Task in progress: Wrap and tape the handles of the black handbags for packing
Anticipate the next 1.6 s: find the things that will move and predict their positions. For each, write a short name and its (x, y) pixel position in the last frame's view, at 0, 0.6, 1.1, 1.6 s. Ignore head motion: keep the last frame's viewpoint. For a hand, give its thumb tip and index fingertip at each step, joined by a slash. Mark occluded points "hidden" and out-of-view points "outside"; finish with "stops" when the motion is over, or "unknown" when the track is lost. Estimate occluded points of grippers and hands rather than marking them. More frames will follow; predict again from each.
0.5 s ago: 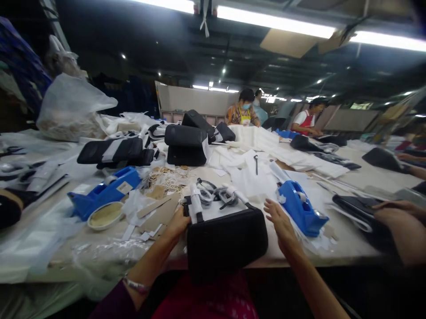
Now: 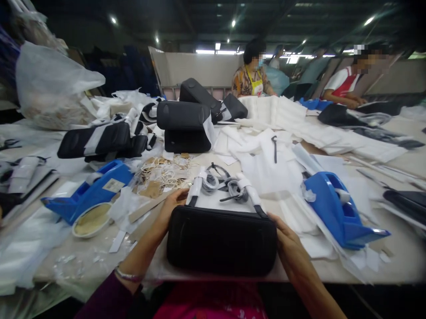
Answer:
left hand: (193, 201)/(193, 190) (194, 191)/(195, 184) (201, 201)/(205, 193) (199, 203)/(198, 198)
right hand: (270, 222)/(263, 212) (251, 200)/(246, 193) (249, 202)/(245, 196) (248, 204)/(245, 201)

